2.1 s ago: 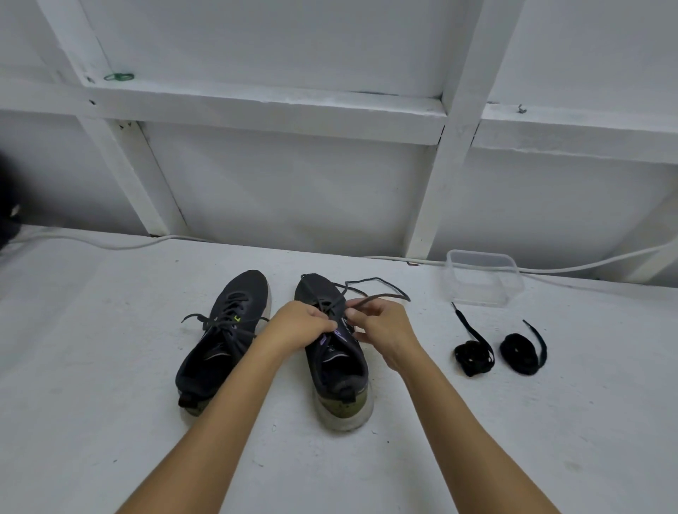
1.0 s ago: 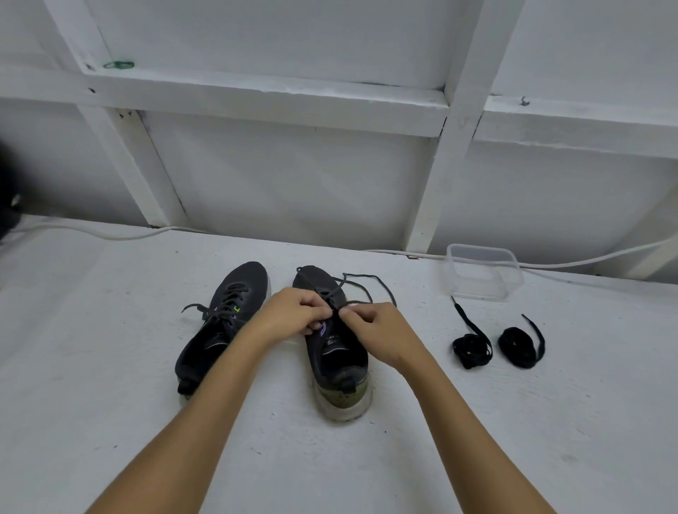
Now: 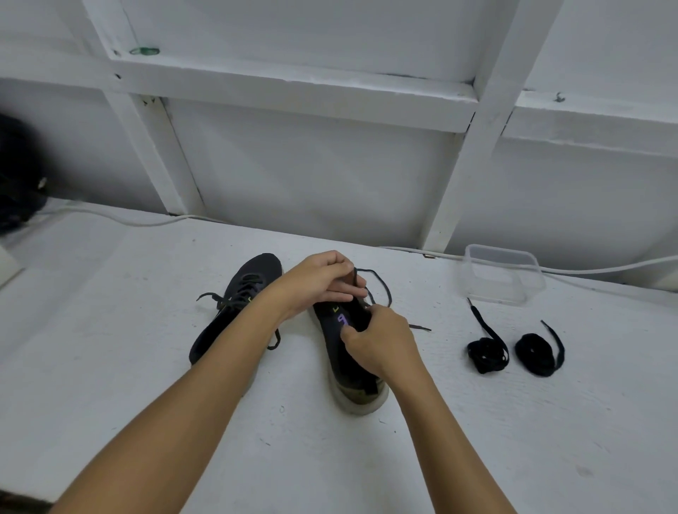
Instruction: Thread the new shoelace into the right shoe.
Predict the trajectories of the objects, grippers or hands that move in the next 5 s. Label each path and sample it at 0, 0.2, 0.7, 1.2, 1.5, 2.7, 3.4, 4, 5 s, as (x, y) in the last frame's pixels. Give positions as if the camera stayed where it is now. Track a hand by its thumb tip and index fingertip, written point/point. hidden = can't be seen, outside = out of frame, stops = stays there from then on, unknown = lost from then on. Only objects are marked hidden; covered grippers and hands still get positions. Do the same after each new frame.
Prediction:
dark gray sneaker: (341, 339) (347, 333) (345, 329) (345, 330) (346, 329) (346, 328) (355, 327) stops
dark gray shoelace: (360, 281) (369, 279) (362, 287) (351, 290) (344, 291) (333, 267) (349, 221) (387, 269) (369, 256)
left hand: (351, 262)/(354, 273) (355, 263)/(356, 273) (343, 287)/(342, 291) (338, 303)/(328, 303) (342, 263)/(336, 270) (315, 229)/(305, 244) (321, 164)/(324, 185) (362, 271)/(347, 274) (356, 229)/(348, 238)
right hand: (343, 322)/(357, 319) (352, 316)/(365, 316) (344, 320)/(358, 320) (345, 319)/(360, 324) (346, 319)/(362, 327) (349, 316)/(354, 301) (362, 237)/(354, 255) (440, 202)/(423, 204) (377, 220)/(365, 239)

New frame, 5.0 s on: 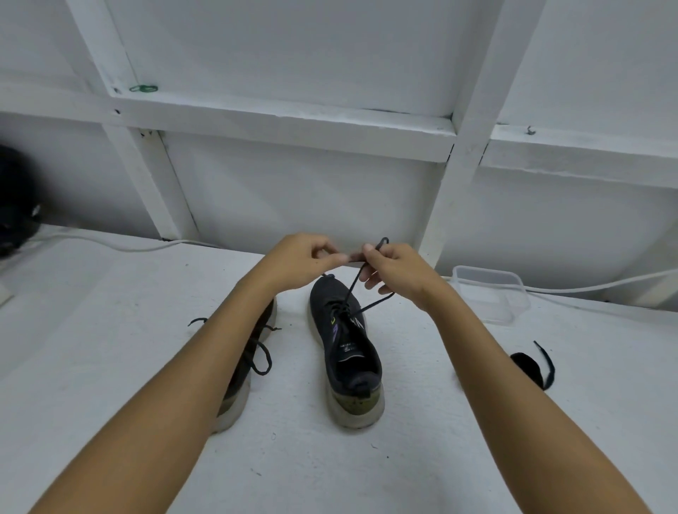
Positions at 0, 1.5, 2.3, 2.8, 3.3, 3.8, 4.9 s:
dark gray shoelace: (358, 280) (368, 278) (345, 294) (342, 302) (340, 301) (339, 303) (355, 299)
left hand: (345, 254)/(338, 262) (313, 266)/(312, 284) (307, 300)/(314, 299) (318, 324)/(319, 312) (321, 325)/(322, 314) (322, 325)/(322, 318) (328, 321)/(329, 333)
right hand: (365, 245)/(354, 263) (395, 276)/(400, 260) (351, 318)/(344, 310) (348, 342)/(344, 328) (333, 325)/(332, 329) (333, 320)/(328, 327) (384, 277)/(378, 282)

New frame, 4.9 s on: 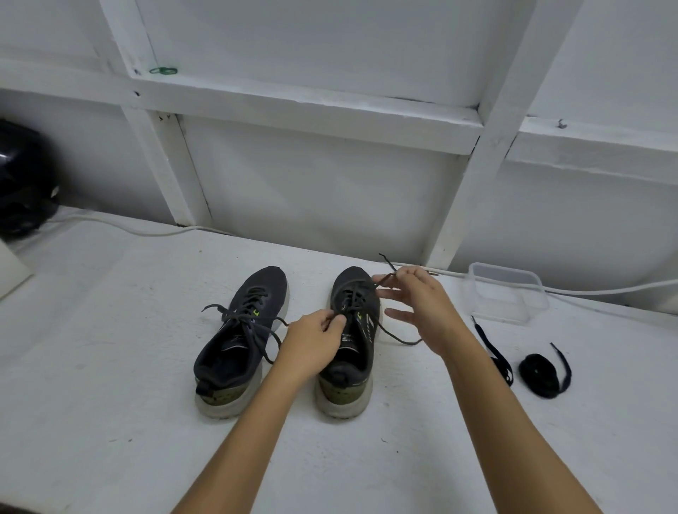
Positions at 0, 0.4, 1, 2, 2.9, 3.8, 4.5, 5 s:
dark gray shoelace: (371, 291) (376, 297) (377, 300) (372, 301) (376, 297) (399, 275) (369, 291) (367, 271)
left hand: (343, 313)/(343, 325) (372, 335)/(360, 319) (369, 335)/(358, 306) (369, 333)/(360, 311) (366, 337)/(340, 306) (373, 336)/(355, 298) (324, 290)/(327, 294) (326, 257)/(330, 265)
right hand: (401, 270)/(394, 276) (398, 267)/(392, 275) (383, 285)/(380, 303) (350, 317)/(353, 318) (388, 284)/(391, 297) (378, 317)/(382, 323) (401, 285)/(404, 302) (392, 277)/(391, 297)

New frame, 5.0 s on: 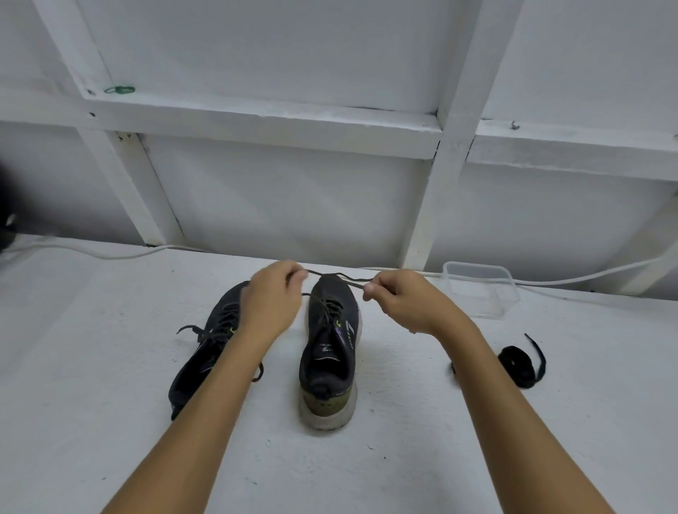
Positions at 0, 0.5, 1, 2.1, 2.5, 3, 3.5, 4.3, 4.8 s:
dark gray sneaker: (329, 350) (329, 350) (329, 350) (329, 352) (333, 351) (348, 351) (341, 350) stops
dark gray shoelace: (341, 280) (351, 281) (350, 288) (358, 297) (360, 305) (345, 298) (326, 309) (318, 298) (328, 312)
left hand: (300, 269)/(304, 276) (341, 286)/(345, 291) (295, 280)/(294, 268) (330, 331)/(336, 335) (344, 333)/(346, 328) (346, 322)/(350, 325) (316, 296)/(322, 306) (306, 278)/(311, 286) (328, 327)/(324, 334)
right hand: (366, 284)/(367, 303) (356, 287)/(361, 306) (376, 306)/(369, 315) (353, 329)/(346, 326) (352, 325)/(345, 322) (368, 330)/(356, 331) (334, 350)/(348, 341) (340, 346)/(350, 330) (341, 346)/(348, 322)

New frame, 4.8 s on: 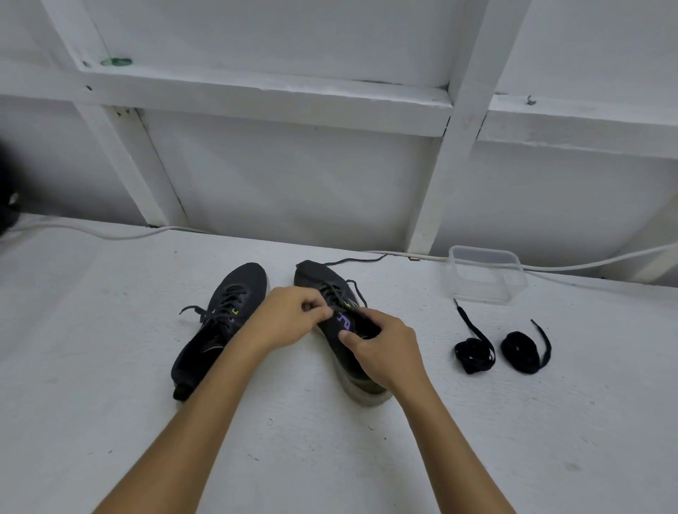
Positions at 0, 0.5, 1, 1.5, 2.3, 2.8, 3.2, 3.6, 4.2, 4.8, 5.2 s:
dark gray shoelace: (331, 294) (329, 295) (335, 293) (367, 285) (383, 273) (344, 246) (350, 252) (337, 293) (342, 292) (343, 290) (338, 288)
left hand: (331, 309)/(327, 316) (332, 322)/(314, 315) (338, 270)/(341, 293) (314, 252)/(319, 259) (340, 278)/(339, 286) (350, 208)/(364, 220) (332, 255)/(330, 267) (255, 232)/(257, 248) (314, 261)/(315, 276) (301, 284)/(307, 302) (323, 299)/(324, 300)
right hand: (343, 328)/(351, 304) (344, 327)/(351, 306) (342, 315)/(353, 301) (402, 250)/(385, 265) (414, 227)/(400, 226) (335, 261)/(334, 273) (355, 241)/(343, 250) (417, 313)/(426, 322) (334, 262)/(331, 267) (363, 284)/(354, 275) (342, 319)/(337, 307)

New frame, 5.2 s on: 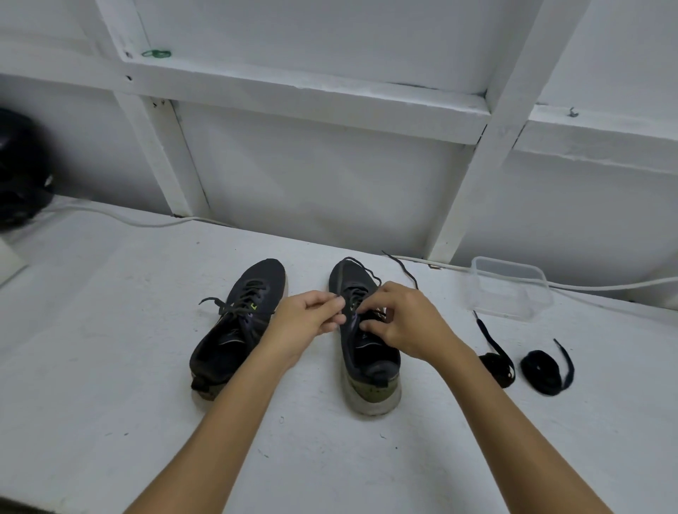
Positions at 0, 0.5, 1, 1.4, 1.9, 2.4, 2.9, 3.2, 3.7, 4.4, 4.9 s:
dark gray shoelace: (358, 291) (352, 292) (356, 292) (353, 293) (377, 298) (375, 303) (379, 294) (367, 302) (378, 316) (346, 302) (351, 297)
left hand: (343, 302)/(343, 302) (346, 319)/(351, 314) (347, 319)/(357, 304) (347, 329)/(358, 312) (366, 325)/(339, 317) (371, 335)/(361, 315) (368, 333)/(359, 318) (369, 332)/(357, 313) (367, 333)/(354, 313) (322, 280)/(316, 277) (323, 281)/(341, 271)
right hand: (360, 323)/(355, 311) (362, 322)/(360, 314) (360, 324)/(356, 319) (357, 324)/(357, 323) (404, 277)/(400, 287) (398, 264)/(397, 274) (390, 273)/(384, 288) (370, 316)/(377, 322) (383, 331)/(388, 333) (371, 291)/(374, 252) (384, 310)/(387, 320)

